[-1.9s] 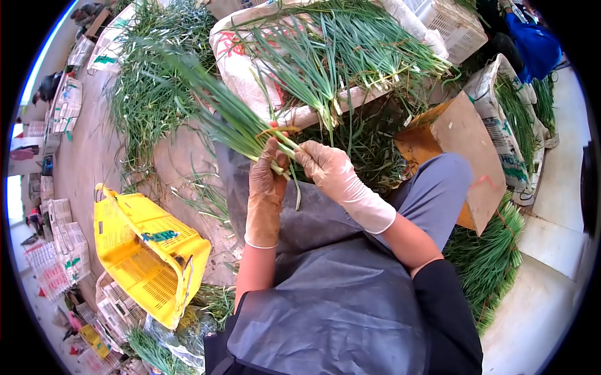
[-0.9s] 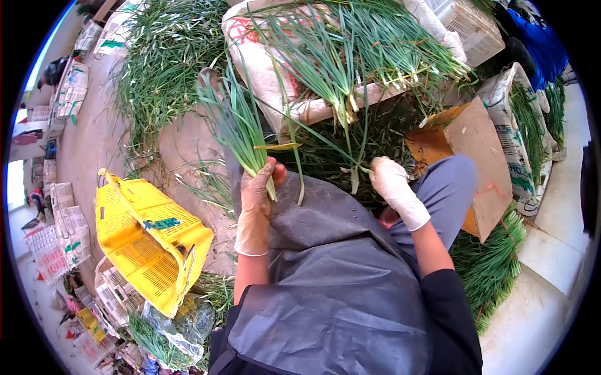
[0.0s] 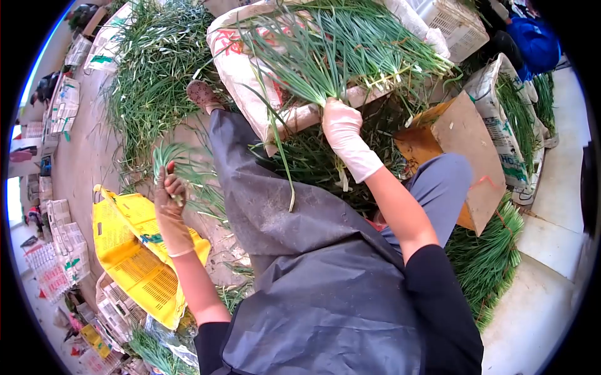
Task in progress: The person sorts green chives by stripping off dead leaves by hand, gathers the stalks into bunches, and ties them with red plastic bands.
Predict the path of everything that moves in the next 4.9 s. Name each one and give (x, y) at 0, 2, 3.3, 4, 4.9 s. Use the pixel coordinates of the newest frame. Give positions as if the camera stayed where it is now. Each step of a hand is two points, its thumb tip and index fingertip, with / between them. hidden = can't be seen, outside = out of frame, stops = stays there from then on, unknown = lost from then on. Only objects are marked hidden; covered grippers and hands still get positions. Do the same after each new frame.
thick bunch of green chives: (172, 169) (193, 145) (275, 120) (284, 141) (247, 139)
left hand: (160, 168)/(171, 164) (195, 174)/(211, 155) (311, 136)/(308, 134) (310, 164)/(311, 158) (270, 159)/(272, 155)
right hand: (324, 113)/(332, 108) (354, 174)/(360, 169) (329, 144)/(333, 145) (319, 158)/(318, 155) (307, 137)/(317, 127)

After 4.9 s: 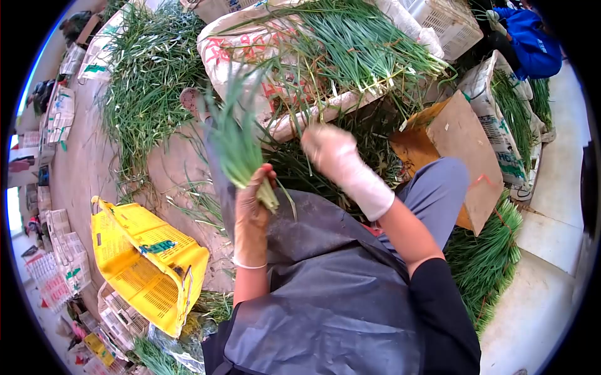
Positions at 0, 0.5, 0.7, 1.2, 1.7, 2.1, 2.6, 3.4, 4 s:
thick bunch of green chives: (239, 150) (184, 143) (211, 133) (220, 141) (218, 118) (266, 143) (250, 148) (179, 157) (240, 160)
handful of untrimmed chives: (349, 45) (349, 45) (354, 38) (276, 94) (295, 102) stops
left hand: (263, 171)/(265, 165) (204, 160)/(214, 142) (229, 158)/(241, 143) (242, 154)/(253, 141) (266, 141)/(268, 130) (312, 163)/(309, 160) (267, 165)/(279, 156) (216, 165)/(223, 154) (277, 172)/(275, 168)
right hand: (300, 146)/(309, 136) (302, 143)/(312, 127) (355, 69)/(372, 43) (320, 117)/(331, 89) (350, 118)/(354, 115) (319, 175)/(322, 172) (359, 185)/(364, 180) (323, 146)/(330, 138) (336, 194)/(342, 191)

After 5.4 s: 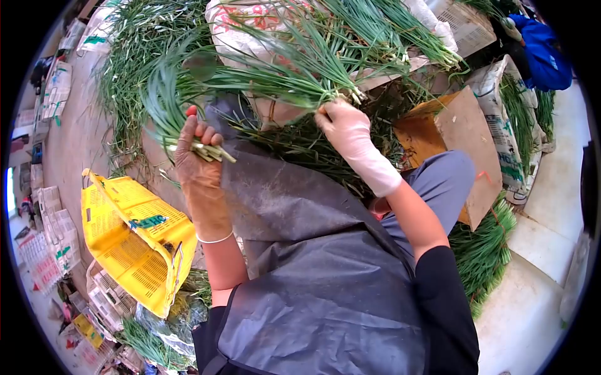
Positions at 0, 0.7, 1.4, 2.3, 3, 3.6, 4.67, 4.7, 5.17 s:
thick bunch of green chives: (171, 117) (253, 140) (218, 145) (247, 139) (187, 151) (228, 157) (174, 162) (178, 162) (204, 168)
left hand: (196, 121)/(201, 110) (287, 162)/(285, 162) (245, 154)/(248, 150) (284, 155)/(282, 152) (232, 157)/(229, 151) (258, 173)/(264, 159) (250, 161)/(251, 153) (257, 162)/(256, 153) (266, 185)/(264, 165)
right hand: (322, 114)/(325, 113) (306, 173)/(307, 174) (341, 172)/(336, 175) (310, 182)/(304, 168) (351, 167)/(349, 161) (294, 151)/(295, 159) unknown

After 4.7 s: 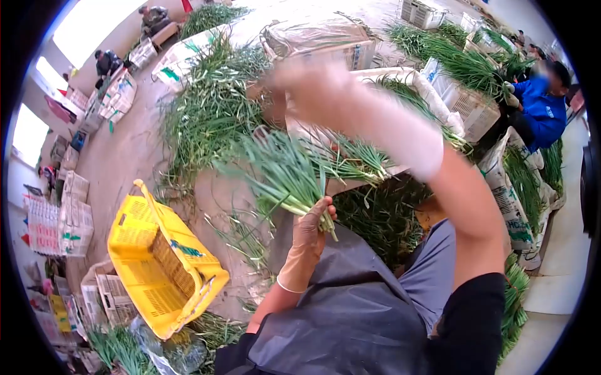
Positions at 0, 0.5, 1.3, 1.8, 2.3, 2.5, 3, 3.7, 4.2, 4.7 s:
thick bunch of green chives: (289, 180) (301, 183) (471, 132) (496, 166) (519, 227) (525, 246) (540, 225) (494, 211) (487, 215) (487, 215)
red plastic band: (488, 242) (488, 242) (488, 242) (488, 242) (488, 242) (492, 243) (491, 240) (505, 244) (502, 238) (496, 228)
left hand: (325, 202)/(323, 198) (328, 219)/(326, 209) (487, 170)/(478, 149) (501, 204)/(500, 192) (483, 245)/(482, 240) (481, 257)/(482, 242) (480, 232)/(483, 228) (478, 224)/(480, 220) (325, 194)/(325, 188) (262, 192)/(259, 193)
right hand: (275, 109)/(268, 91) (357, 212)/(354, 212) (468, 200)/(502, 176) (483, 203)/(503, 198) (511, 244)/(509, 240) (516, 256)/(514, 253) (525, 246)/(537, 245) (474, 236)/(494, 236) (475, 201)/(478, 196) (375, 165)/(379, 164)

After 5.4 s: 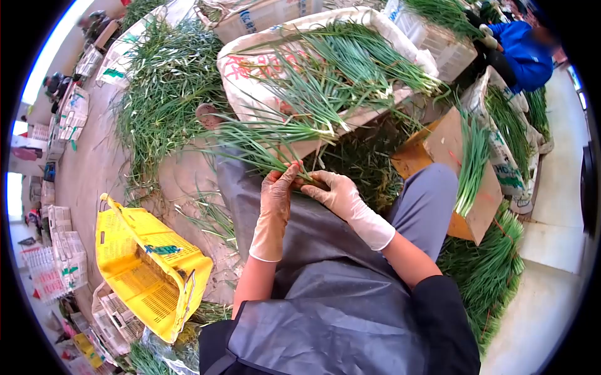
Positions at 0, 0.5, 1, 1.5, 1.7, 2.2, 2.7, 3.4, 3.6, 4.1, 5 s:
thin bunch of green chives: (263, 157) (233, 182) (233, 168) (251, 150) (271, 141) (242, 144) (232, 148) (266, 138) (250, 138) (262, 150) (224, 166)
left hand: (292, 167)/(294, 163) (251, 178)/(253, 175) (246, 164)/(254, 158) (277, 148)/(282, 145) (295, 143)/(298, 140) (253, 152)/(259, 147) (239, 161)/(244, 151) (290, 144)/(291, 144) (283, 145)/(283, 145) (287, 164)/(293, 161) (238, 172)/(246, 169)
right hand: (307, 188)/(309, 182) (361, 196)/(364, 191) (328, 106)/(333, 104) (321, 111)/(321, 116) (312, 157)/(309, 164) (351, 181)/(350, 177) (306, 140)/(314, 136) (298, 147)/(300, 154) (314, 150)/(310, 156) (297, 166)/(294, 177) (320, 154)/(320, 153)

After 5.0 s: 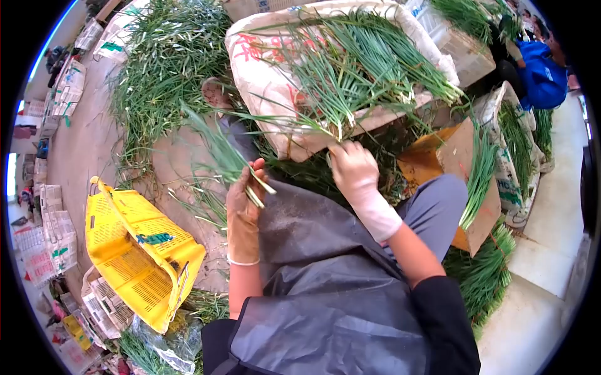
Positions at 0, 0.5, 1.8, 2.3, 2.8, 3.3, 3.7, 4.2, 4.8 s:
thin bunch of green chives: (228, 159) (258, 144) (277, 164) (262, 147) (298, 154) (292, 157) (265, 151) (252, 163) (272, 157)
left hand: (243, 168)/(253, 164) (285, 149)/(292, 146) (301, 174)/(304, 170) (285, 158)/(290, 158) (316, 169)/(315, 170) (306, 169)/(314, 169) (282, 170)/(285, 169) (263, 197)/(267, 190) (303, 164)/(307, 166)
right hand: (338, 158)/(337, 156) (332, 129)/(335, 127) (332, 182)/(331, 185) (322, 160)/(324, 166) (322, 187)/(324, 185) (329, 179)/(324, 178) (370, 186)/(373, 167) (349, 170)/(353, 162) (324, 165)/(324, 165)

